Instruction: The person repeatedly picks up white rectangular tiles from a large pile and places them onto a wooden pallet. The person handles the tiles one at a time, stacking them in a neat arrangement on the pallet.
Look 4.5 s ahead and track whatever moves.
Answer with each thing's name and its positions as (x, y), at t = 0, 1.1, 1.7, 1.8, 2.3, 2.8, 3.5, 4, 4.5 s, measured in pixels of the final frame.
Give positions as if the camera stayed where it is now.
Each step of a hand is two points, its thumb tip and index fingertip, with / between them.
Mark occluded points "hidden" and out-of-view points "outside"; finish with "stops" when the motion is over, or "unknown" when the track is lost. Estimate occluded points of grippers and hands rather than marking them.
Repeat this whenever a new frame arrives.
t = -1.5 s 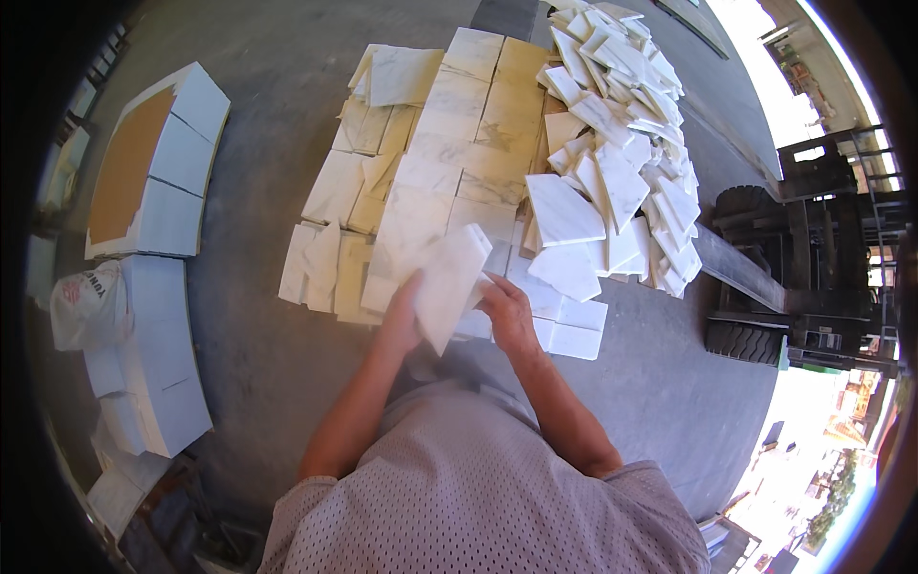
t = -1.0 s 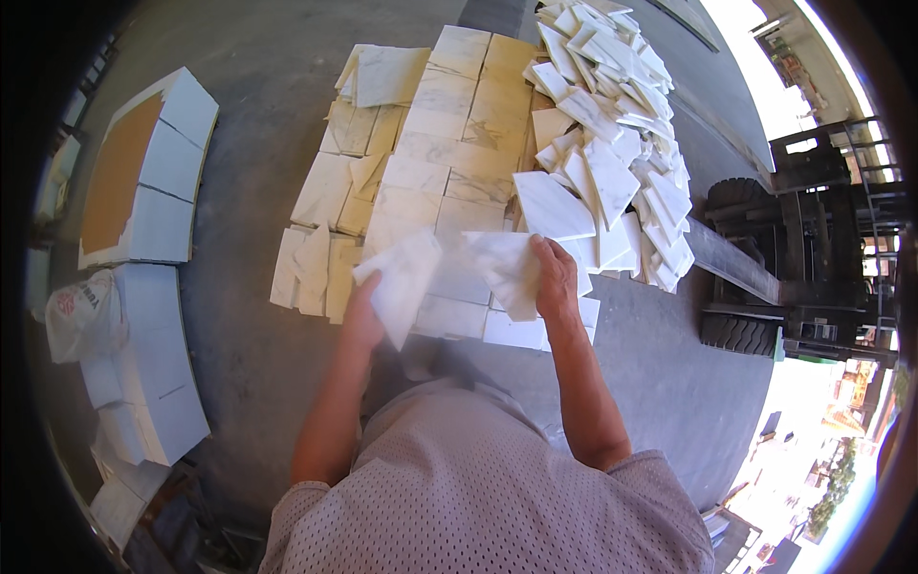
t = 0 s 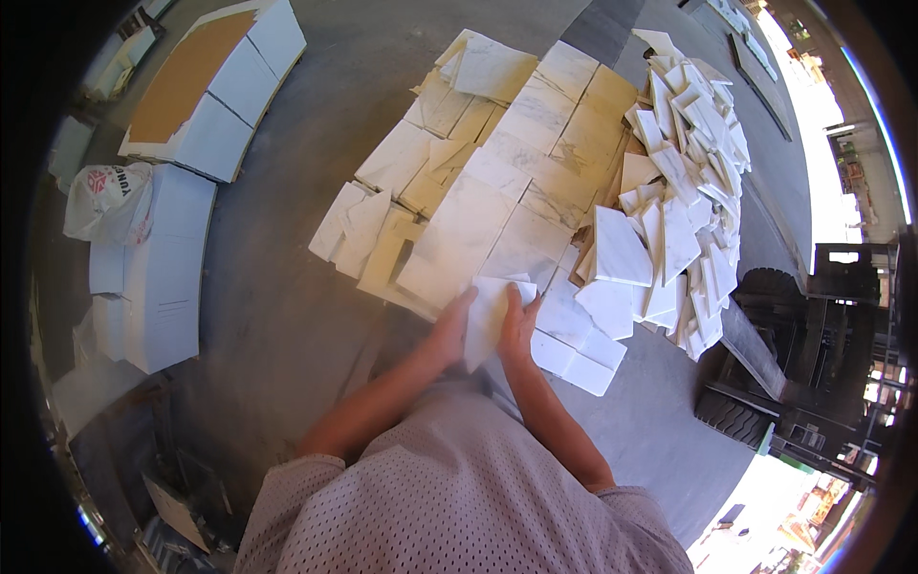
white marble tile piece: (491, 316) (389, 322) (392, 303) (397, 300) (396, 291) (384, 258) (382, 307) (409, 285) (382, 232)
triangular white marble tile: (366, 222) (366, 222) (366, 222) (366, 222) (366, 222) (366, 222) (386, 224) (382, 219) (380, 213)
left hand: (469, 287)/(485, 286) (329, 223)/(336, 230) (345, 218)/(346, 224) (341, 204)/(351, 213) (366, 191)/(366, 198) (327, 242)/(331, 249) (392, 259)/(376, 228) (400, 259)/(381, 227) (337, 237)/(340, 240)
right hand: (514, 288)/(527, 287) (382, 284)/(396, 287) (383, 270)/(397, 267) (390, 268)/(404, 264) (389, 259)/(403, 259) (375, 226)/(386, 225) (363, 288)/(376, 278) (386, 275)/(396, 260) (360, 225)/(361, 203)

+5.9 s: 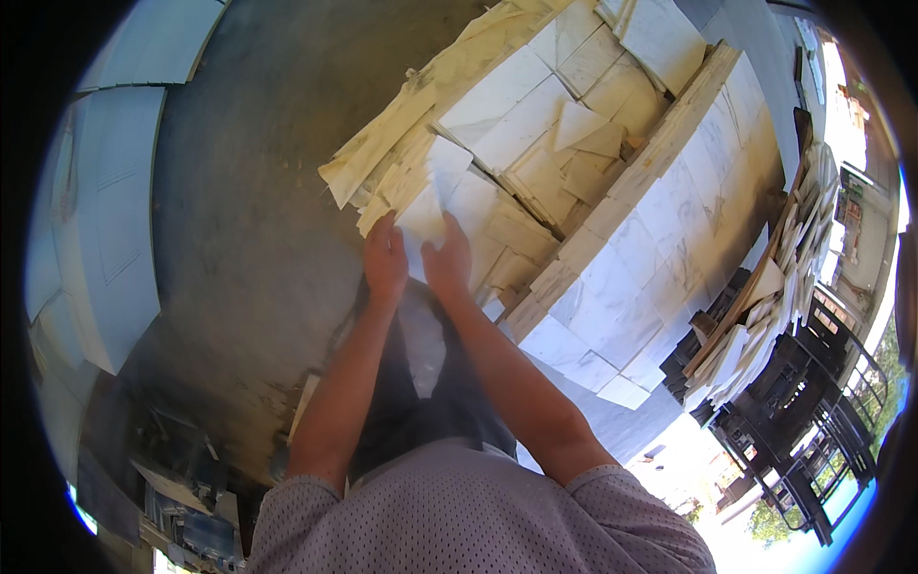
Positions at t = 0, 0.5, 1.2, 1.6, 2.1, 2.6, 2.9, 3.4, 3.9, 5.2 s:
white marble tile piece: (423, 212) (420, 209) (443, 214) stops
pentagonal white marble tile: hidden hidden (726, 354) (726, 354) (722, 351) (720, 349) (686, 338) (422, 279) (477, 139) (470, 157)
angular white marble tile: hidden hidden (694, 393) (694, 393) (691, 390) (680, 407) (684, 406) (641, 399) (569, 383) (553, 243)
left hand: (396, 231)/(392, 213) (389, 234)/(376, 216) (352, 219)/(341, 218) (498, 253)/(486, 236) (709, 318)/(693, 317) (702, 314)/(693, 313) (660, 296)/(654, 290) (374, 259)/(375, 249) (461, 110)/(456, 116) (490, 133)/(456, 88)
right hand: (427, 245)/(450, 215) (411, 243)/(443, 211) (553, 384)/(552, 368) (672, 407)/(664, 399) (678, 393)/(671, 377) (669, 411)/(665, 396) (673, 416)/(671, 401) (649, 395)/(636, 377) (586, 384)/(571, 370) (563, 246)/(559, 249)

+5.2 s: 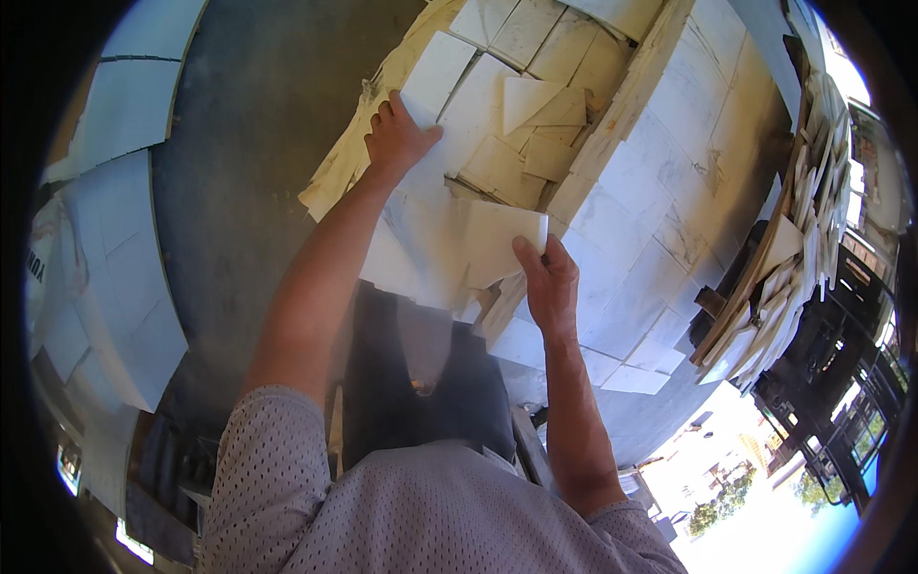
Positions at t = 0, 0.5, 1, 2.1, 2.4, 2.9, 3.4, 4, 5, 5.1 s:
angular white marble tile: (502, 241) (454, 270) (424, 321) (441, 248) (443, 241) (446, 257) (448, 269) (448, 277) stops
left hand: (438, 131)/(393, 94) (355, 204)/(355, 210) (402, 314)/(408, 323) (376, 299)/(381, 301) (400, 297)/(397, 293) (437, 243)/(452, 222) (445, 253)/(460, 234) (322, 223)/(325, 221) (363, 181)/(335, 168) (359, 178)/(335, 169)
right hand: (519, 242)/(519, 243) (460, 258)/(474, 260) (438, 347)/(436, 341) (445, 280)/(432, 285) (421, 308)/(412, 313) (471, 368)/(462, 367) (498, 372)/(487, 373) (564, 392)/(553, 386) (564, 399)/(551, 397) (569, 401)/(556, 398)

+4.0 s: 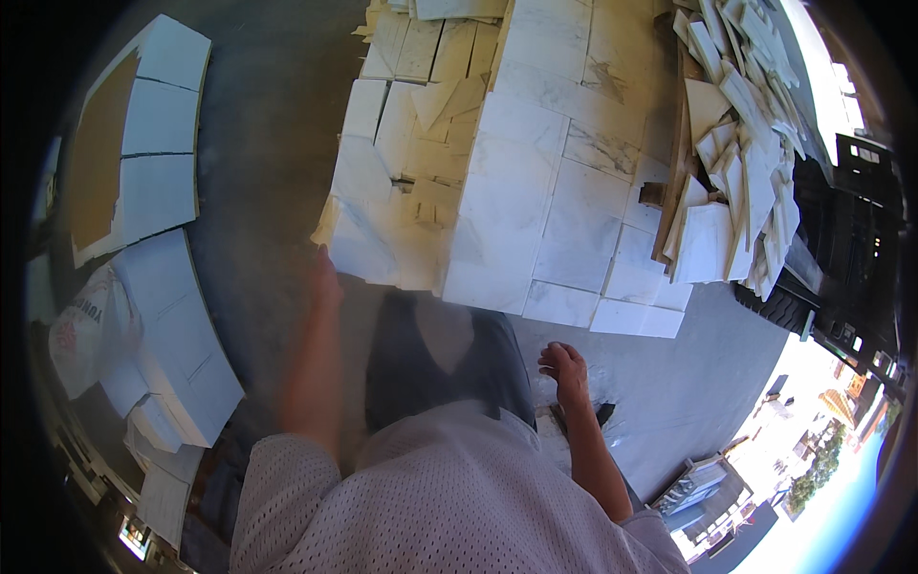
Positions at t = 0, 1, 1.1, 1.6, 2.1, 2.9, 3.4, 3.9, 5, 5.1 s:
tapered white marble tile: (756, 187) (756, 187) (756, 187) (756, 187) (753, 181) (441, 333) (414, 234) (420, 233) (402, 234) (412, 239)
left hand: (320, 245)/(326, 246) (351, 209)/(328, 206) (348, 209)/(329, 207) (330, 207)/(322, 208) (353, 220)/(349, 217) (430, 347)/(422, 324) (418, 244)/(420, 248) (438, 246)/(420, 218) (429, 249)/(419, 213) (416, 241)/(405, 211)
right hand: (556, 345)/(549, 345) (560, 353)/(549, 356) (563, 352)/(553, 355) (728, 265)/(728, 264) (739, 195)/(723, 193) (458, 335)/(455, 351) (453, 340)/(449, 349) (490, 339)/(481, 345) stops

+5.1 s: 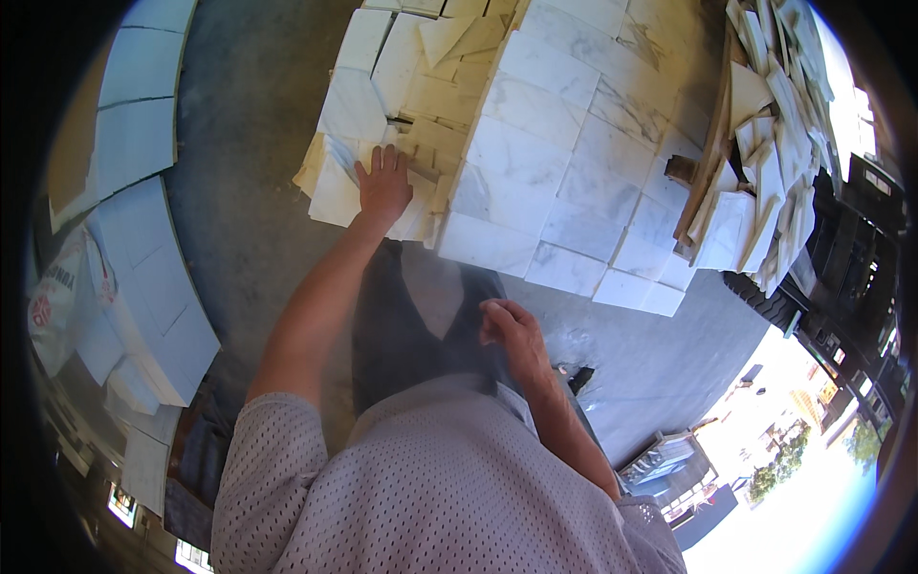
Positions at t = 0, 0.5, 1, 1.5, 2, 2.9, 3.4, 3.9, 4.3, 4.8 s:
narrow white marble tile: (762, 240) (762, 240) (762, 240) (758, 231) (753, 199) (755, 171) (636, 226) (569, 294) (548, 294) (559, 311)
trapezoid white marble tile: (766, 177) (766, 177) (766, 177) (766, 177) (766, 177) (753, 166) (624, 224) (397, 239) (374, 196) (394, 196)
left hand: (409, 187)/(399, 153) (402, 191)/(391, 169) (427, 294)/(420, 286) (398, 231)/(395, 228) (404, 246)/(402, 244) (412, 229)/(413, 229) (481, 207)/(501, 213) (358, 259)/(370, 251) (354, 225)/(360, 214) (375, 217)/(377, 206)
right hand: (495, 305)/(482, 309) (495, 302)/(483, 306) (583, 302)/(566, 299) (741, 258)/(757, 256) (732, 208)/(768, 200) (746, 204)/(779, 188) (639, 268)/(677, 212) (537, 269)/(549, 235) (524, 272)/(534, 251) (538, 277)/(545, 261)

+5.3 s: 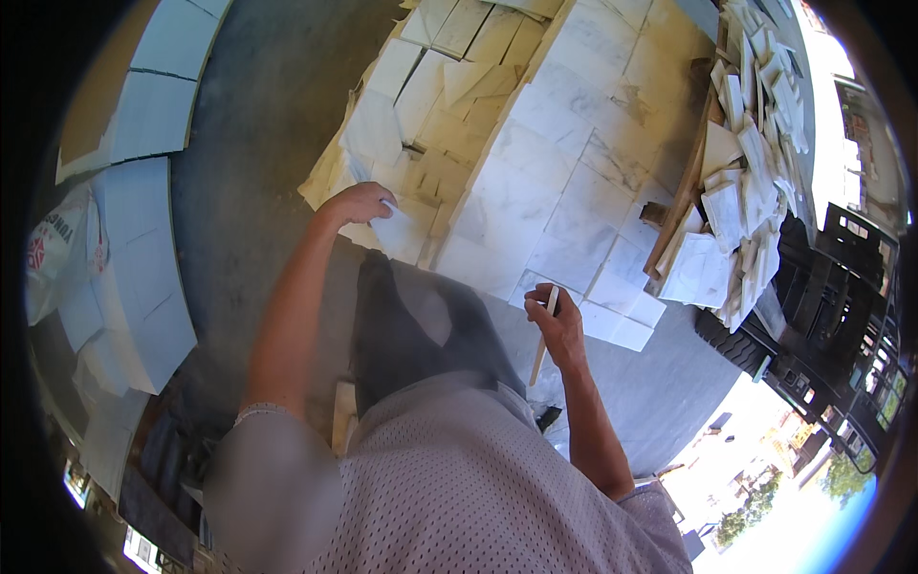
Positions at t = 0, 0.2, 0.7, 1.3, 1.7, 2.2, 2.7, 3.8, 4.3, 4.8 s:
narrow white marble tile: (545, 333) (544, 343) (535, 337) (508, 313) (439, 238) (402, 177) (383, 150) (370, 159) hidden hidden
large white marble tile: (699, 271) (699, 271) (699, 271) (699, 271) (699, 271) (699, 271) (699, 271) (699, 271) (676, 255) (673, 250)
left hand: (389, 214)/(393, 206) (409, 220)/(411, 217) (407, 219)/(400, 204) (416, 252)/(406, 220) (403, 250)/(416, 245) (377, 145)/(378, 158) (354, 135)/(346, 136) (312, 198)/(307, 201) (458, 210)/(457, 213) (644, 217)/(631, 204)
right hand: (531, 302)/(537, 290) (532, 308)/(539, 298) (527, 305)/(532, 296) (497, 269)/(502, 260) (445, 190)/(448, 195) (419, 167)/(423, 166) (403, 166)/(413, 163) (667, 283)/(671, 277) (693, 286)/(695, 297) (675, 289)/(687, 300)

